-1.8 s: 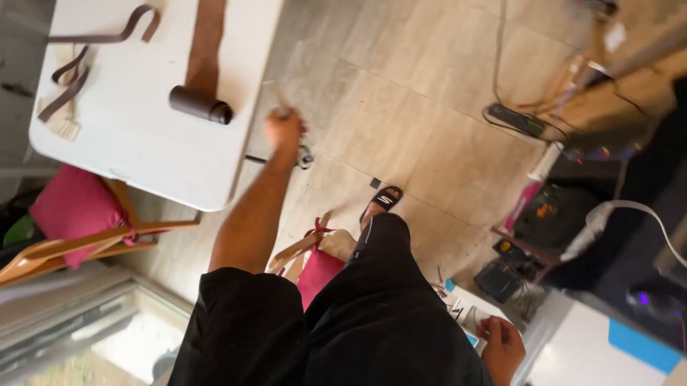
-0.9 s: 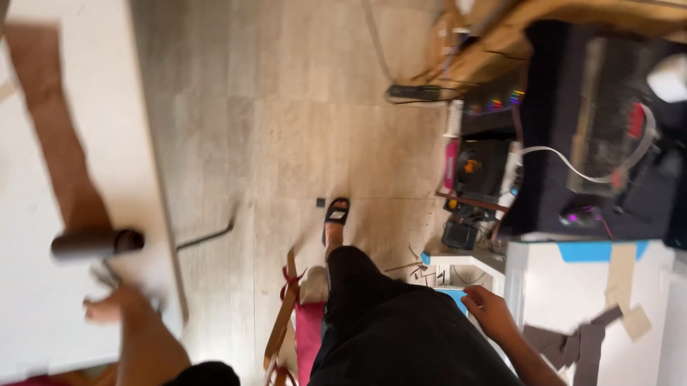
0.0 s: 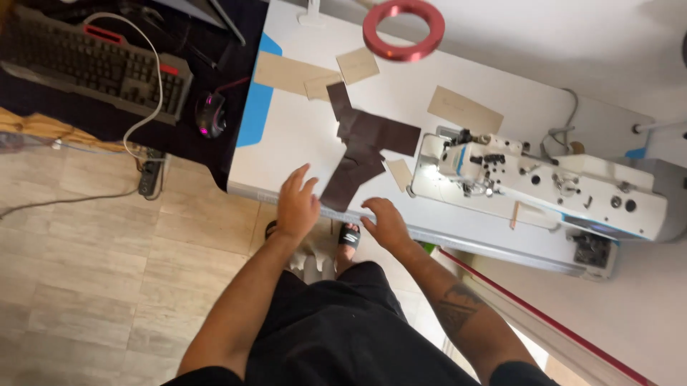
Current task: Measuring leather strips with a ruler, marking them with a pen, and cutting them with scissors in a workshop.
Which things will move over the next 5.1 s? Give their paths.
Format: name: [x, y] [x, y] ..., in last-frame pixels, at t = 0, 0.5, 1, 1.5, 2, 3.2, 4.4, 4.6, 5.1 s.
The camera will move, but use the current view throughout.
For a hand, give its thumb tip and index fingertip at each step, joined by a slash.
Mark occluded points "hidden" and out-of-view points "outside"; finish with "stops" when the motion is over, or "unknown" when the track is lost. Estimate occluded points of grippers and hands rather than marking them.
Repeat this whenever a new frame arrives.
long cardboard template: [292, 75] [296, 79] [275, 115] [269, 164] [271, 178] [348, 195] [349, 188] [358, 182] [400, 243]
small rectangular cardboard template: [323, 86] [329, 80] [309, 96] [274, 146] [269, 166] [357, 167] [367, 152] [380, 153] hidden
small tapered cardboard template: [399, 174] [399, 174] [393, 187] [308, 216] hidden hidden hidden hidden hidden
square cardboard template: [357, 65] [357, 65] [357, 65] [357, 65] [357, 65] [357, 65] [330, 101] [363, 127] hidden
small dark leather rectangle: [339, 100] [339, 100] [331, 110] [304, 141] [291, 149] [297, 155] stops
left hand: [312, 195]/[317, 180] [318, 94]/[323, 67] [312, 118]/[306, 89] [284, 169]/[263, 151] [285, 185]/[255, 169] [333, 109]/[321, 81] [322, 125]/[316, 82] [354, 143]/[355, 114] [430, 113]/[438, 90]
right hand: [363, 218]/[362, 206] [391, 182]/[404, 172] [387, 188]/[396, 190] [307, 221]/[314, 214] [303, 197]/[301, 190] [349, 182]/[361, 175] [347, 174]/[349, 169] [363, 166]/[364, 163] [405, 230]/[406, 227]

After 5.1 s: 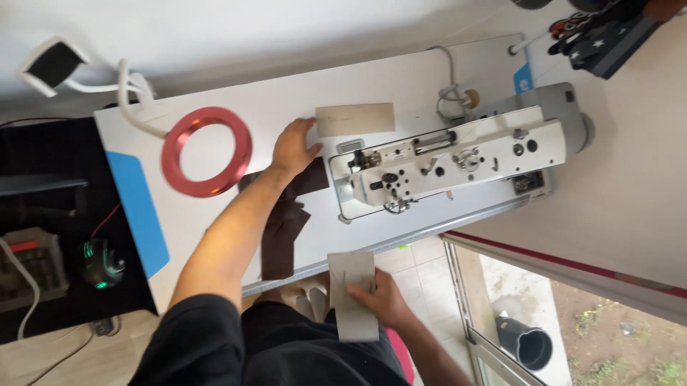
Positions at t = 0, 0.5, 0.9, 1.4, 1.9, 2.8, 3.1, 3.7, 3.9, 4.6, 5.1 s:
long cardboard template: [353, 297] [388, 306] [371, 269] [212, 385] outside hidden hidden hidden hidden hidden outside
wide rectangular cardboard template: [355, 119] [349, 114] [280, 183] hidden hidden hidden hidden hidden hidden hidden hidden
left hand: [320, 145]/[315, 119] [333, 141]/[322, 101] [283, 218]/[278, 210] outside outside outside [226, 345]/[221, 339] [313, 318]/[307, 305] [312, 325]/[304, 312] [310, 339]/[300, 330] outside
right hand: [349, 289]/[351, 277] [386, 296]/[390, 295] [371, 271]/[364, 258] outside/[167, 365] outside [322, 349]/[329, 329] [386, 315]/[392, 305] [425, 301]/[457, 283] [410, 326]/[438, 305] [356, 308]/[340, 294] outside

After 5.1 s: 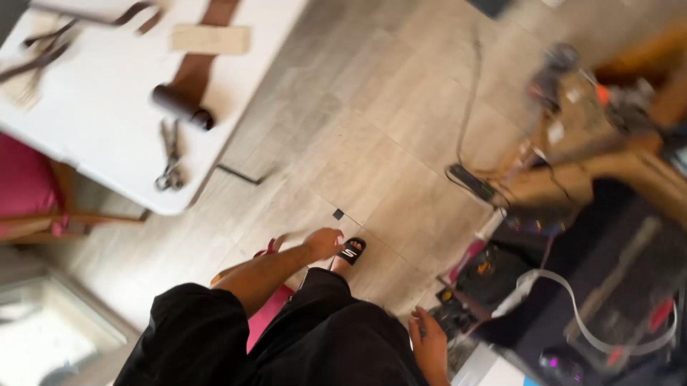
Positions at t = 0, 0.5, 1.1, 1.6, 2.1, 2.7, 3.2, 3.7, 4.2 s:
long cardboard template: [210, 40] [210, 40] [210, 40] [215, 49] [210, 38] [198, 36] [134, 48] [141, 57] [141, 57]
left hand: [344, 246]/[342, 238] [312, 224]/[305, 218] [252, 100]/[251, 61] [216, 62]/[215, 22] [205, 38]/[200, 6] [189, 32]/[184, 0] [142, 66]/[99, 32] [149, 92]/[140, 88] [164, 152]/[166, 149]
right hand: [412, 321]/[416, 308] [440, 214]/[439, 207] [426, 81]/[425, 79] outside outside outside outside outside outside

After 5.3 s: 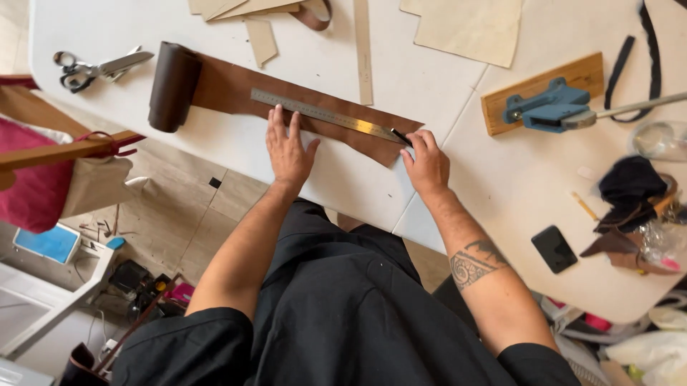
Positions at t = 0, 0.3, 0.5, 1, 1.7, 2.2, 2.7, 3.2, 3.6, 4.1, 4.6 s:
black pen: [404, 138] [401, 140] [406, 144] [417, 142] [451, 163] [450, 203] [454, 192] stops
steel ruler: [343, 121] [340, 121] [339, 122] [349, 121] [384, 139] [389, 166] [392, 157] stops
partly rolled brown leather strip: [284, 104] [284, 104] [284, 104] [285, 102] [301, 121] [311, 133] [319, 135] stops
left hand: [318, 142]/[297, 114] [320, 142]/[297, 113] [320, 141]/[297, 111] [326, 135]/[305, 110] [364, 152]/[339, 129] [359, 170]/[348, 145] [359, 168]/[354, 145] stops
right hand: [403, 153]/[408, 138] [405, 149]/[407, 136] [408, 151]/[410, 138] [416, 148]/[418, 137] [453, 168]/[458, 160] [451, 205]/[453, 196] [456, 194]/[457, 185] [456, 194]/[457, 187] [456, 194]/[458, 186] [456, 194]/[459, 185] [460, 191]/[460, 184]

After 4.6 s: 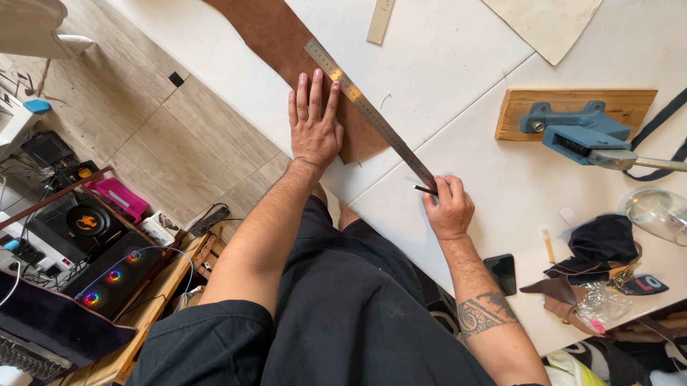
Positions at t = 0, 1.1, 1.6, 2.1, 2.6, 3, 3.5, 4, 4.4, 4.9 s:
black pen: [425, 190] [416, 193] [418, 183] [418, 183] [416, 186] [417, 186] [416, 186] [407, 181] [396, 175] [396, 173]
right hand: [433, 187]/[435, 179] [420, 190]/[425, 178] [428, 180]/[429, 170] [426, 178]/[429, 169] [423, 177]/[428, 170] [423, 178]/[429, 170] [422, 177]/[428, 171] [396, 166]/[397, 160] [391, 164]/[390, 159] [390, 162]/[389, 158]

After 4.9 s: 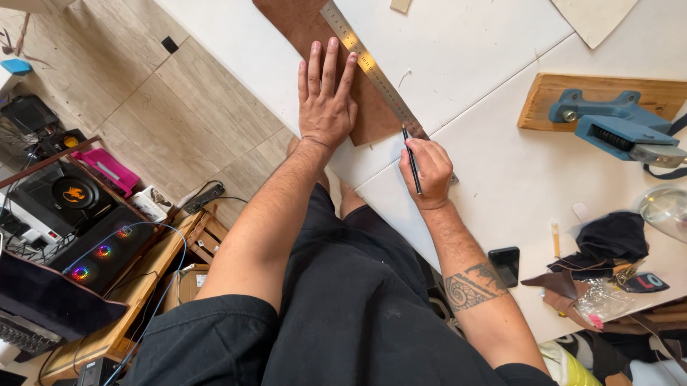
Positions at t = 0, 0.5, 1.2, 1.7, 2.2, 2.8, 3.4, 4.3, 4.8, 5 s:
black pen: [412, 160] [412, 160] [410, 160] [372, 110] [321, 68] [344, 92] [324, 17] [311, 29] [307, 28] [316, 22]
steel ruler: [388, 91] [388, 91] [388, 91] [380, 83] [381, 89] [375, 78] [336, 29] [335, 21] stops
left hand: [344, 96]/[354, 54] [344, 96]/[353, 53] [332, 88]/[352, 53] [328, 78]/[346, 40] [319, 24]/outside [317, 43]/[338, 23] [324, 97]/[339, 54] [325, 100]/[331, 89] [322, 98]/[331, 88] [320, 93]/[332, 75]
right hand: [407, 148]/[406, 143] [407, 147]/[405, 143] [406, 146]/[404, 143] [362, 94]/[363, 88] [306, 26]/[306, 20] [330, 74]/[325, 68] [308, 5]/outside [300, 18]/[298, 14] [296, 16]/[292, 11] [305, 8]/[304, 5]

